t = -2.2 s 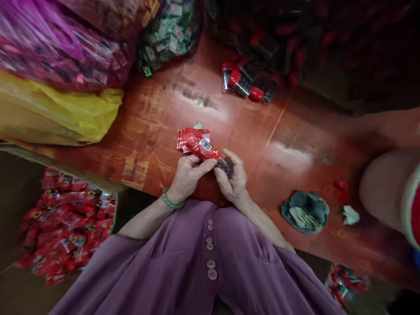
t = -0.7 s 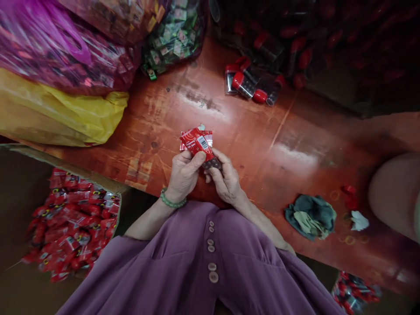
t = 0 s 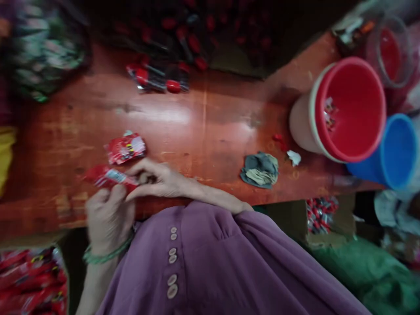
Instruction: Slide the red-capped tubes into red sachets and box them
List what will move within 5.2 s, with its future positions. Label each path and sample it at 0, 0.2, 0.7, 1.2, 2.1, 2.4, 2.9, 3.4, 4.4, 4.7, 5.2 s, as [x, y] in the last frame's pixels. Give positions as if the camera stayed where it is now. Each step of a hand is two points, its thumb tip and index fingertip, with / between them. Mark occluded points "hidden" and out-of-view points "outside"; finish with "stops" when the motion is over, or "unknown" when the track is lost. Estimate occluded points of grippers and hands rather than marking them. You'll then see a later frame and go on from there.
red-capped clear tube: hidden hidden hidden hidden hidden [178, 108] [186, 109] [192, 145] [195, 153] [191, 162] [180, 155]
red printed sachet: hidden hidden hidden hidden hidden hidden hidden hidden [165, 167] [157, 163] [161, 169]
red-capped clear tube: hidden hidden hidden hidden [155, 99] [171, 126] stops
red-capped clear tube: [150, 79] [150, 79] [150, 79] [150, 79] [169, 106] [186, 128] [189, 132] stops
right hand: [128, 199]/[129, 180] [175, 185]/[172, 170] [264, 165]/[262, 167] [274, 163]/[269, 165] [151, 114]/[152, 87] [176, 118]/[174, 104] [181, 113]/[175, 106] [185, 146]/[187, 139] [189, 158]/[189, 141] [183, 168]/[188, 152] [162, 161]/[175, 148]

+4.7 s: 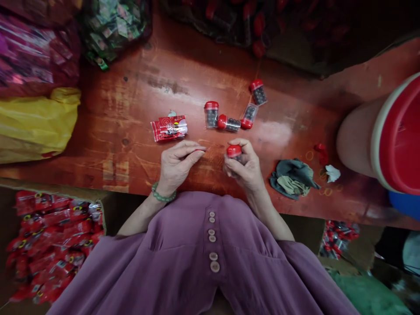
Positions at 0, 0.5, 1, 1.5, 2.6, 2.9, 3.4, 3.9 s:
red-capped clear tube: [234, 155] [224, 145] [228, 145] [221, 163] [211, 157] [210, 152] [195, 148] [197, 147]
red printed sachet: [199, 150] [200, 155] [202, 155] [202, 151] [196, 153] [193, 141] [172, 136] [182, 132]
left hand: [204, 151]/[206, 150] [201, 157]/[206, 153] [201, 156]/[199, 156] [200, 155]/[201, 151] [202, 163]/[212, 156] [192, 159]/[183, 136] [190, 139]/[190, 141] [198, 140]/[197, 145]
right hand: [227, 160]/[231, 144] [206, 148]/[219, 138] [223, 136]/[222, 127] [212, 156]/[214, 143] [206, 140]/[212, 153] [211, 136]/[211, 147] [199, 155]/[202, 147] [202, 153]/[201, 147]

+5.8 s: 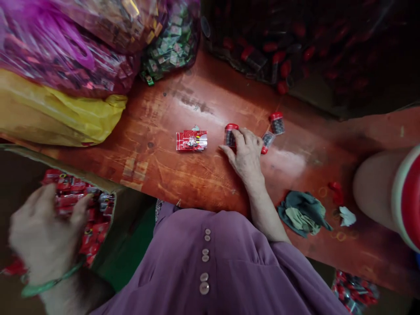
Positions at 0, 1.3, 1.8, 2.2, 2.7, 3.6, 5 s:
red-capped clear tube: [230, 135] [228, 149] [228, 158] [229, 168] [225, 173] [220, 167] [219, 164]
red printed sachet: hidden [190, 136] [202, 151] [208, 161] [208, 168] [211, 171] [202, 153]
right hand: [221, 145]/[230, 130] [230, 150]/[225, 139] [226, 162]/[222, 150] [228, 168]/[221, 158] [222, 174]/[213, 161] [217, 171]/[214, 163] [215, 168]/[213, 156]

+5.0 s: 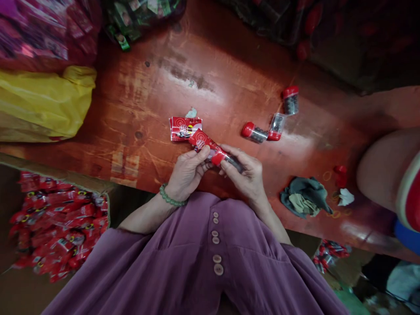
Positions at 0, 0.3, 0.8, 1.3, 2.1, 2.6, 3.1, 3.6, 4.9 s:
red-capped clear tube: [226, 160] [227, 158] [228, 156] [227, 159] [228, 192] [223, 180] [216, 165] [219, 154] [224, 164]
red printed sachet: [203, 144] [205, 144] [208, 144] [204, 147] [203, 177] [203, 160] [199, 145] [202, 136] [210, 147]
left hand: [213, 147]/[213, 151] [215, 144]/[215, 151] [218, 143]/[218, 151] [219, 151]/[218, 156] [224, 189]/[219, 177] [219, 182]/[218, 170] [209, 159]/[211, 153] [214, 149]/[215, 145] [226, 160]/[219, 155]
right hand: [219, 162]/[216, 147] [223, 161]/[219, 146] [219, 160]/[223, 141] [216, 164]/[223, 140] [224, 197]/[224, 188] [216, 184]/[218, 175] [213, 170]/[215, 161] [218, 162]/[220, 153] [217, 170]/[218, 161]

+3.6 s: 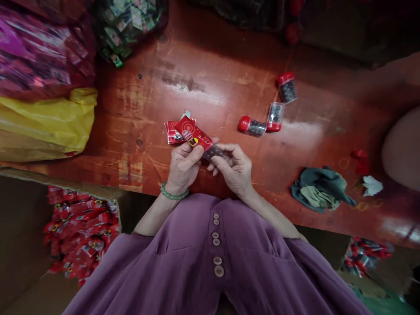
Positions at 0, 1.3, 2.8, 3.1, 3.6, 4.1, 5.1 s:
red-capped clear tube: [213, 151] [219, 161] [210, 158] [208, 160] [204, 154] [206, 153] [201, 157]
red printed sachet: [194, 135] [203, 145] [197, 148] [196, 150] [198, 148] [201, 147] [196, 152]
left hand: [205, 146]/[208, 142] [218, 156]/[213, 152] [211, 152]/[212, 156] [210, 154]/[211, 158] [211, 151]/[209, 159] [215, 152]/[209, 161] [203, 151]/[206, 152]
right hand: [213, 159]/[215, 150] [214, 168]/[214, 158] [217, 169]/[219, 157] [216, 169]/[218, 159] [215, 164]/[219, 155] [215, 163]/[222, 158] [208, 169]/[211, 157]

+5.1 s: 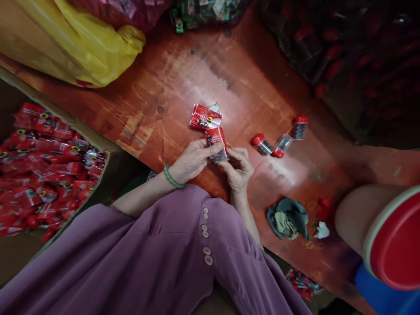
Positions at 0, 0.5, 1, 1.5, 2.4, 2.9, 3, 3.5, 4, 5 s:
red-capped clear tube: [218, 149] [221, 151] [215, 147] [213, 149] [217, 147] [214, 142] [215, 143] [157, 148] hidden hidden
red printed sachet: [216, 142] [220, 146] [214, 141] [213, 146] [216, 145] [213, 141] [213, 141] [157, 148] hidden hidden
left hand: [227, 143]/[223, 146] [223, 139]/[224, 149] [219, 145]/[220, 143] [220, 159]/[224, 152] [226, 153]/[229, 151] [223, 143]/[225, 139] [221, 144]/[225, 138] [160, 145]/[171, 141] unknown
right hand: [217, 162]/[226, 152] [220, 162]/[226, 156] [217, 158]/[221, 151] [217, 161]/[219, 153] [218, 157]/[225, 158] [218, 155]/[223, 154] [218, 155]/[222, 154] [208, 161]/[210, 157] [211, 156]/[209, 157] [228, 140]/[226, 129]

